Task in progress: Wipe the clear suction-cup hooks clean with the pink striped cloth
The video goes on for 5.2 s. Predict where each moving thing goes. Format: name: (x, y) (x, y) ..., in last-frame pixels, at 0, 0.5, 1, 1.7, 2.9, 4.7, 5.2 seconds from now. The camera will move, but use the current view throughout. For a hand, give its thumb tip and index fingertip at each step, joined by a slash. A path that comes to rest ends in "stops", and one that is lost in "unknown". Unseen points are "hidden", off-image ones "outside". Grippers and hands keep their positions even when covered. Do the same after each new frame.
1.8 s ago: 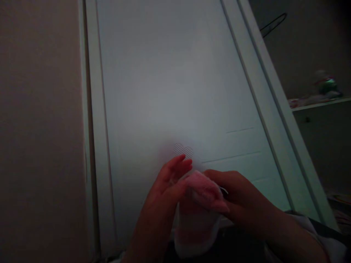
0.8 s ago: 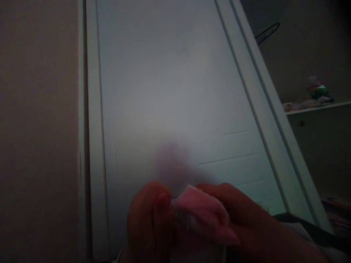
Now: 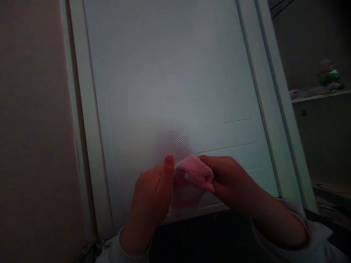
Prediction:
pink and white striped cloth: (191, 183) (191, 189) (200, 206) (190, 198) (196, 211) (205, 222) (203, 223)
small clear stemmed piece with round base: (185, 176) (184, 182) (186, 186) (185, 181) (189, 181) (194, 188) (191, 184)
left hand: (170, 156)/(168, 187) (172, 170)/(163, 198) (176, 191)/(176, 195) (174, 186)/(178, 176) (177, 186)/(180, 163) (177, 200)/(196, 193) (169, 172)/(172, 169)
right hand: (193, 178)/(199, 185) (200, 183)/(201, 193) (197, 193)/(202, 195) (198, 186)/(200, 190) (197, 188)/(193, 183) (192, 189)/(187, 192) (190, 190)/(187, 196)

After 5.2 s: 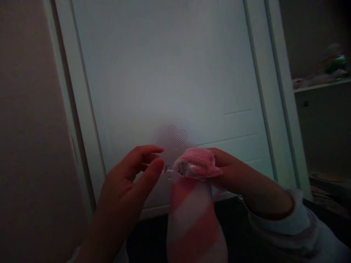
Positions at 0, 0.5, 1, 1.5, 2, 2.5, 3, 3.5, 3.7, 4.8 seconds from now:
pink and white striped cloth: (195, 206) (190, 200) (189, 197) (189, 202) (187, 198) (186, 200) (185, 204) (183, 208) (191, 210) (227, 214)
small clear stemmed piece with round base: (183, 169) (181, 167) (180, 168) (180, 169) (181, 172) (181, 168) (181, 168) (180, 168) (183, 171) (193, 169)
left hand: (161, 157)/(165, 155) (163, 157)/(156, 189) (161, 157)/(154, 188) (164, 161)/(155, 191) (166, 159)/(157, 187) (164, 158)/(157, 188) (166, 160)/(157, 188) (165, 159)/(160, 186) (167, 165)/(162, 187) (174, 180)/(177, 161)
right hand: (182, 174)/(180, 181) (183, 175)/(184, 179) (186, 174)/(193, 175) (191, 177)/(192, 179) (191, 180)/(192, 167) (191, 172)/(179, 163) (188, 174)/(178, 162) (187, 175)/(175, 168) (191, 179)/(180, 171) (195, 176)/(195, 171)

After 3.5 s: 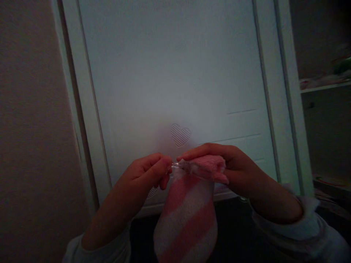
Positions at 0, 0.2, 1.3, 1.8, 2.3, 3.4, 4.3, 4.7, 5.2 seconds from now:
pink and white striped cloth: (189, 207) (197, 209) (234, 215) (192, 208) (235, 215) (198, 199) (198, 203) (198, 201) (205, 210)
small clear stemmed piece with round base: (186, 167) (189, 170) (199, 168) (199, 168) (199, 168) (191, 165) (188, 165) (191, 165) (192, 167)
left hand: (171, 157)/(166, 185) (173, 164)/(167, 186) (179, 179)/(183, 160) (180, 177)/(185, 158) (179, 177)/(183, 155) (169, 157)/(176, 151) (174, 161)/(179, 158) (176, 160)/(182, 156) (178, 162)/(185, 158)
right hand: (194, 175)/(181, 167) (197, 179)/(186, 170) (201, 175)/(201, 170) (202, 174)/(193, 156) (196, 170)/(194, 171) (201, 168)/(197, 159) (193, 169)/(187, 163) (195, 171)/(190, 164) (215, 179)/(194, 160)

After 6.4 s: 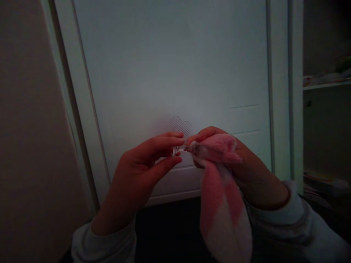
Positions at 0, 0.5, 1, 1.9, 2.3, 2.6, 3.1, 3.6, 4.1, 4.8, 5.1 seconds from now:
pink and white striped cloth: (222, 197) (223, 197) (211, 188) (199, 187) (200, 193) (208, 196) (207, 197) (203, 202) (204, 205) (199, 192) (198, 193)
small clear stemmed piece with round base: (196, 150) (197, 153) (194, 158) (190, 155) (191, 157) (194, 163) (192, 165) (191, 164) (190, 169) (186, 163) (185, 159)
left hand: (180, 158)/(187, 143) (184, 165)/(187, 144) (178, 148)/(185, 154) (177, 145)/(185, 151) (180, 148)/(187, 152) (188, 161)/(193, 159) (185, 168)/(185, 157) (182, 169)/(180, 159) (181, 181)/(176, 171) (179, 169)/(175, 163) (179, 167)/(179, 152)
right hand: (200, 155)/(197, 144) (200, 161)/(197, 149) (202, 168)/(200, 155) (202, 161)/(202, 160) (203, 163)/(207, 162) (205, 168)/(205, 158) (203, 169)/(200, 160) (202, 173)/(197, 164) (201, 175)/(195, 170) (194, 166)/(185, 161) (195, 164)/(183, 157)

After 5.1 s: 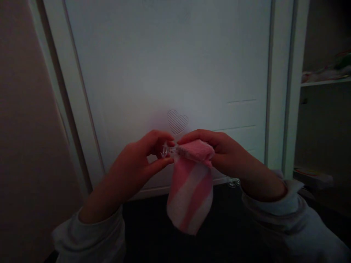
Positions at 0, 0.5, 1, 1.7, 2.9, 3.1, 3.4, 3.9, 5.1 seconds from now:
pink and white striped cloth: (191, 186) (192, 184) (191, 188) (198, 194) (195, 194) (197, 194) (206, 195) (209, 195) (192, 173)
small clear stemmed piece with round base: (180, 152) (180, 155) (182, 157) (189, 160) (185, 161) (186, 161) (188, 160) (191, 159) (181, 143)
left hand: (174, 160)/(174, 145) (170, 144)/(165, 165) (175, 150)/(166, 169) (177, 152)/(167, 176) (180, 169)/(172, 171) (180, 173)/(176, 167) (182, 169)/(178, 162) (184, 168)/(179, 153) (176, 138)/(172, 138)
right hand: (190, 157)/(178, 150) (193, 158)/(180, 153) (193, 160)/(180, 156) (196, 167)/(189, 161) (193, 171)/(185, 162) (195, 167)/(186, 162) (199, 169)/(189, 160) (205, 169)/(189, 159) (193, 152)/(194, 149)

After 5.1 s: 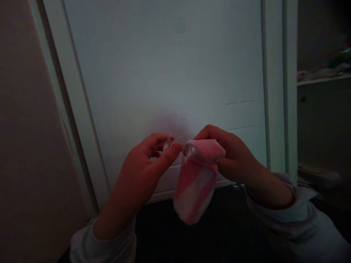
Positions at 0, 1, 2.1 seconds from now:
small clear stemmed piece with round base: (185, 149) (187, 146) (183, 159)
left hand: (180, 145)/(176, 144) (180, 154)/(200, 137) (186, 159)/(178, 155)
right hand: (197, 157)/(198, 154) (191, 152)/(189, 148) unknown

